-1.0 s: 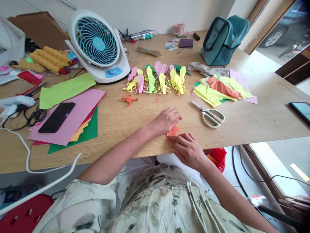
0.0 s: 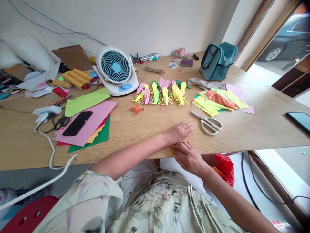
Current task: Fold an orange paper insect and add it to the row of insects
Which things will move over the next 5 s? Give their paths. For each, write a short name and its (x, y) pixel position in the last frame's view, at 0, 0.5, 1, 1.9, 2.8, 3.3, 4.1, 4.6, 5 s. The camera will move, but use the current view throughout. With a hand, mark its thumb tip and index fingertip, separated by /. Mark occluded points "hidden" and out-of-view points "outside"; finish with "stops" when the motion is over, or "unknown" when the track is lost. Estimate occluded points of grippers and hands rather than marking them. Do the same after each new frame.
partly folded orange paper: hidden hidden hidden (175, 139) (174, 141) (173, 142) (169, 136) (171, 140) (173, 143)
left hand: (189, 135)/(192, 130) (192, 139)/(192, 125) (192, 142)/(193, 126) (185, 124)/(178, 114) (188, 131)/(186, 119) (188, 129)/(186, 117) (177, 119)/(174, 108) (185, 131)/(182, 118) (184, 128)/(182, 117)

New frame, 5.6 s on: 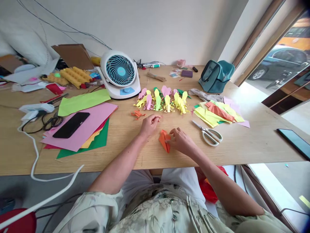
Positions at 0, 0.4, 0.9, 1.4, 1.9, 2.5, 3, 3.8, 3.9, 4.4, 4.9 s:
partly folded orange paper: (165, 140) (164, 127) (161, 124) (161, 122) (160, 119) (159, 119) (164, 121) (165, 118) (166, 118) (167, 120) (168, 120)
left hand: (158, 119)/(161, 118) (157, 113)/(162, 115) (162, 116)/(158, 120) (161, 114)/(158, 119) (163, 117)/(161, 121) (160, 116)/(158, 124) (166, 119)/(167, 130) (167, 125)/(165, 128) (168, 126)/(167, 128) (170, 126)/(170, 129) (170, 128)/(169, 127)
right hand: (168, 141)/(170, 136) (164, 130)/(167, 128) (160, 126)/(165, 133) (159, 131)/(164, 138) (159, 129)/(161, 136) (164, 122)/(163, 126) (166, 121)/(161, 124) (169, 116)/(168, 119) (169, 117)/(167, 119) (170, 119)/(166, 123) (170, 119)/(167, 124)

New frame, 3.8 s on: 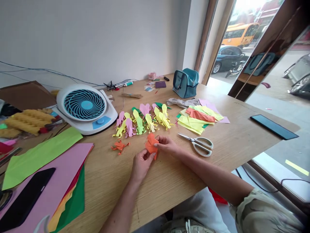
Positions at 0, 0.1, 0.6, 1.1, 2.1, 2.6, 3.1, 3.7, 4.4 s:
partly folded orange paper: (152, 145) (152, 145) (154, 146) (155, 145) (156, 143) (154, 144) (154, 147) (153, 143) (155, 140)
right hand: (154, 145)/(155, 144) (155, 145)/(154, 145) (157, 146)/(154, 150) (157, 146)/(155, 151) (157, 142)/(159, 147) (155, 144)/(157, 148) (155, 146)/(156, 149) (156, 142)/(156, 145) (154, 146)/(157, 148)

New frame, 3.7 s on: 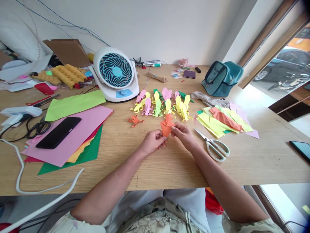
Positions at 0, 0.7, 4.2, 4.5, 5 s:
partly folded orange paper: (167, 126) (171, 124) (172, 118) (168, 119) (160, 121)
left hand: (168, 138)/(166, 138) (169, 136)/(165, 140) (164, 139)/(163, 130) (169, 124)/(167, 122) (167, 126)/(164, 127)
right hand: (171, 127)/(170, 130) (169, 129)/(170, 133) (168, 130)/(168, 131) (167, 131)/(167, 133) (162, 135)/(164, 140)

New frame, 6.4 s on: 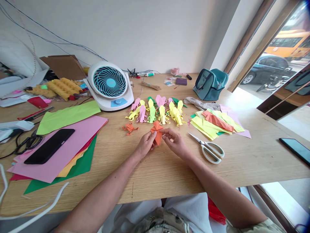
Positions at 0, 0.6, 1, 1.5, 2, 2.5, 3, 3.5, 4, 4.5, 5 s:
partly folded orange paper: (156, 132) (160, 134) (160, 134) (156, 133) (154, 131) (163, 133) (161, 151) (166, 159) stops
left hand: (158, 132)/(158, 137) (159, 139)/(161, 128) (161, 134)/(161, 129) (159, 133)/(158, 132) (158, 132)/(156, 130) (163, 137)/(160, 129) (162, 146)/(163, 147) (161, 156)/(165, 156) (161, 154)/(164, 156) (159, 152)/(160, 153) (162, 155)/(165, 156)
right hand: (163, 137)/(159, 133) (163, 135)/(161, 133) (163, 135)/(163, 127) (163, 135)/(164, 125) (164, 135)/(166, 127) (168, 130)/(168, 124) (171, 139)/(168, 132) (170, 160)/(166, 155) (171, 154)/(171, 158) (171, 151)/(169, 144) (169, 152)/(170, 152)

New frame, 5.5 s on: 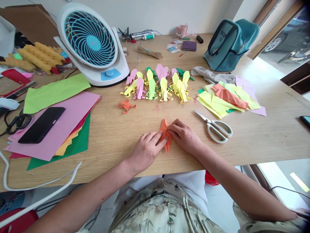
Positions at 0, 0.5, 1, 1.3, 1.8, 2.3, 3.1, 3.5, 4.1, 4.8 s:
partly folded orange paper: (166, 135) (166, 135) (166, 135) (166, 134) (166, 137) (165, 136) (166, 134) (167, 134) (163, 124) (169, 146)
left hand: (159, 145)/(168, 139) (164, 156)/(168, 140) (171, 162)/(168, 140) (172, 164)/(170, 138) (175, 166)/(170, 140) (174, 163)/(169, 140) (173, 157)/(170, 136) (170, 149)/(170, 133) (175, 138)/(179, 125) (183, 132)/(181, 118)
right hand: (170, 131)/(166, 132) (171, 134)/(165, 134) (171, 135)/(167, 136) (172, 134)/(167, 134) (165, 142)/(160, 127) (164, 141)/(161, 124) (174, 147)/(169, 133) (172, 149)/(167, 138) (166, 149)/(165, 145) (167, 149)/(164, 144)

